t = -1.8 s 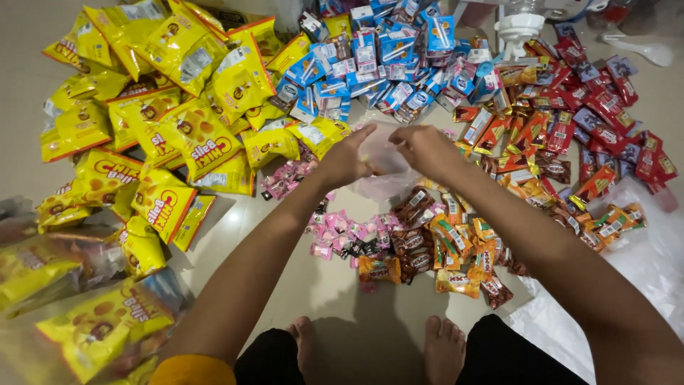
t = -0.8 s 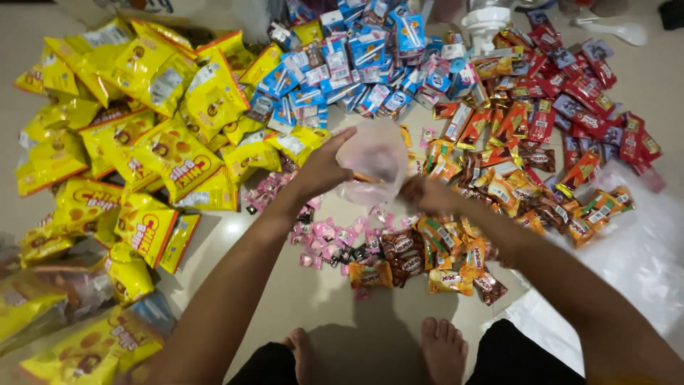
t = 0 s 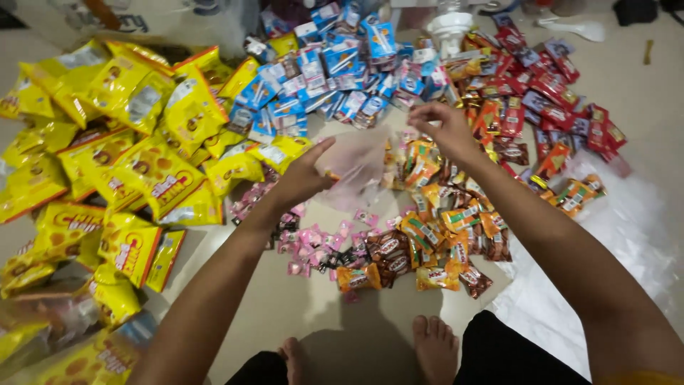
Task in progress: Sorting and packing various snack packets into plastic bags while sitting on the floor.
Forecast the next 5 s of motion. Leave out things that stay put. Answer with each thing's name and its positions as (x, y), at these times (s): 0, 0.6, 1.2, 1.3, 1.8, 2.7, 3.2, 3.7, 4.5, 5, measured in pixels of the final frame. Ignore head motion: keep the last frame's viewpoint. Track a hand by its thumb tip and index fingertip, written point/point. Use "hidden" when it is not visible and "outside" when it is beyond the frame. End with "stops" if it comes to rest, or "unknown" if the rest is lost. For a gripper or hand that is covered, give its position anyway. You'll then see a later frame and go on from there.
clear plastic bag: (355, 169) (368, 167) (364, 167) (364, 169) (366, 171) (343, 184) (344, 178) (347, 172) (339, 177) (341, 177)
red and purple cookie packet: hidden hidden hidden hidden (497, 142) (351, 171) (331, 175) (327, 180) stops
left hand: (334, 183)/(336, 139) (338, 181)/(348, 140) (338, 175)/(342, 147) (336, 176)/(341, 149) (339, 180)/(346, 145) (326, 194)/(329, 150) stops
right hand: (409, 127)/(409, 115) (504, 155)/(507, 144) (504, 144)/(517, 137) (511, 147)/(526, 137) (492, 162)/(486, 153) (344, 189)/(344, 171) (372, 153)/(358, 150) (395, 230)/(383, 219) (370, 172)/(363, 150) (372, 172)/(360, 152)

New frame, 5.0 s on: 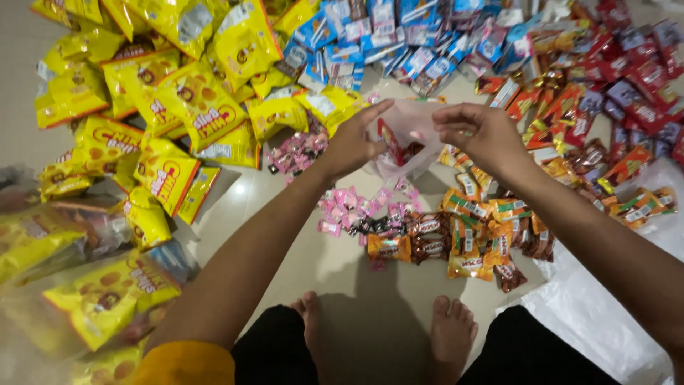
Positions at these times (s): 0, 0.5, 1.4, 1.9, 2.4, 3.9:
clear plastic bag: (406, 139) (409, 134) (408, 138) (420, 127) (410, 124) (410, 157)
small dark wrapped candy: hidden (379, 224) (434, 128) hidden hidden hidden
yellow Chiki Balls packet: (278, 113) (278, 113) (278, 113) (278, 113) (278, 110) (412, 117)
left hand: (386, 150)/(396, 101) (381, 142)/(391, 98) (377, 145)/(389, 101) (382, 135)/(391, 94) (292, 127)/(284, 101) (387, 115)/(388, 107)
right hand: (443, 140)/(434, 115) (399, 231)/(373, 229) (444, 117)/(448, 132) (474, 78)/(470, 82) (440, 108)/(437, 99) (461, 151)/(456, 102)

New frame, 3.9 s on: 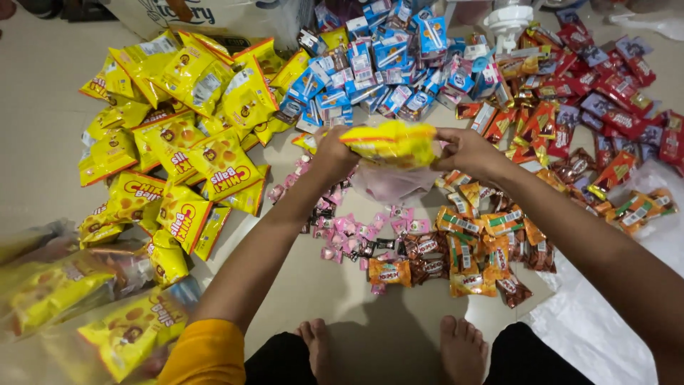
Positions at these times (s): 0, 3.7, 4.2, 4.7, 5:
clear plastic bag: hidden (596, 306) (599, 308) (609, 220) (475, 225)
left hand: (368, 145)/(368, 138) (444, 325)/(442, 327) (442, 335)/(443, 344) (318, 132)/(317, 128) (457, 147)/(444, 124)
right hand: (433, 170)/(423, 128) (633, 260)/(648, 236) (617, 248)/(627, 241) (598, 152)/(624, 134) (450, 168)/(466, 144)

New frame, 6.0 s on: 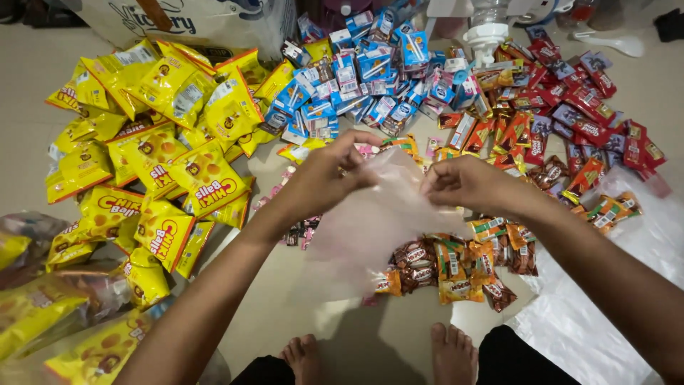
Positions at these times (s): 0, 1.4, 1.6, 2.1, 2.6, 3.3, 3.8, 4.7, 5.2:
clear plastic bag: (374, 225) (357, 199) (363, 201) (368, 201) (371, 225) (367, 213) (365, 209) (363, 217) (361, 220)
small blue and pink milk carton: hidden (437, 80) (442, 85) (417, 93) (359, 172) (375, 185) (367, 187) hidden hidden
orange snack packet: hidden hidden hidden hidden hidden hidden (417, 177) (388, 148) (379, 172)
left hand: (377, 181)/(382, 143) (324, 180)/(332, 158) (331, 187)/(342, 164) (333, 188)/(346, 159) (351, 196)/(360, 160) (347, 206)/(363, 171) (350, 206)/(363, 173) (359, 193)/(362, 169) (353, 198)/(360, 162)
right hand: (431, 202)/(423, 199) (388, 125)/(388, 115) (427, 105)/(457, 93) (417, 111)/(420, 113) (367, 197)/(366, 163) (390, 177)/(390, 173) (418, 190)/(412, 169) (384, 166)/(385, 147) (381, 187)/(385, 172)

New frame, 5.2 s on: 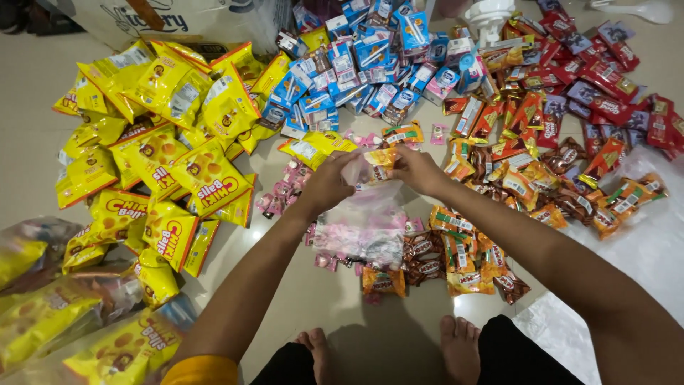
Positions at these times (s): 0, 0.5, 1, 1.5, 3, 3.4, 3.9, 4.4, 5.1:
clear plastic bag: (363, 214) (366, 203) (371, 199) (372, 203) (377, 198) (377, 202) (366, 216) (344, 190) (341, 190)
orange and gold wafer bar: hidden hidden hidden (505, 107) (384, 178) (387, 172) hidden hidden hidden
red and purple cookie packet: hidden hidden hidden hidden (554, 118) (558, 87) (372, 173) hidden hidden
left hand: (354, 192)/(359, 154) (354, 184)/(356, 148) (346, 180)/(351, 151) (354, 186)/(359, 152) (356, 164)/(357, 164) (364, 164)/(365, 157) (353, 185)/(363, 161) (309, 175)/(319, 149) (307, 175)/(316, 152)
right hand: (384, 179)/(387, 163) (432, 137)/(425, 123) (502, 164)/(493, 145) (497, 119)/(514, 104) (534, 138)/(567, 133) (539, 96)/(540, 97) (382, 188)/(379, 174) (409, 219)/(409, 219) (414, 180)/(410, 167)

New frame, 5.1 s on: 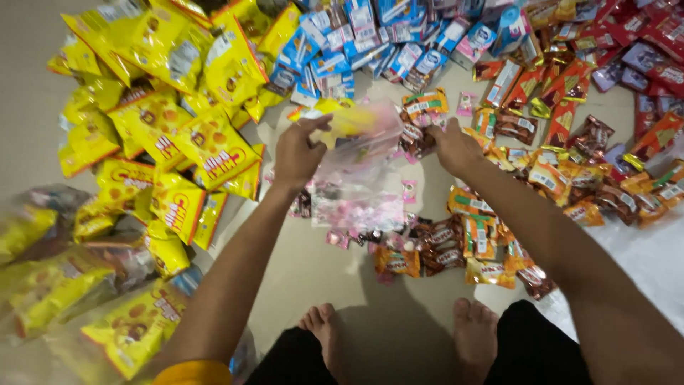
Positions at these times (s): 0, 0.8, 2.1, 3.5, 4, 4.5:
clear plastic bag: (358, 163) (359, 166) (356, 169) (358, 170) (356, 134) (343, 133)
small pink candy: hidden (447, 121) (399, 114) hidden hidden hidden
brown snack packet: (417, 139) (417, 139) (417, 139) (371, 138) hidden hidden
left hand: (321, 145)/(332, 119) (324, 147)/(337, 120) (326, 149)/(338, 121) (331, 155)/(346, 121) (291, 147)/(300, 81) (219, 106)/(209, 85)
right hand: (437, 151)/(433, 137) (432, 101)/(417, 88) (409, 63)/(384, 88) (386, 129)/(383, 120) (423, 123)/(388, 80) (401, 152)/(369, 119)

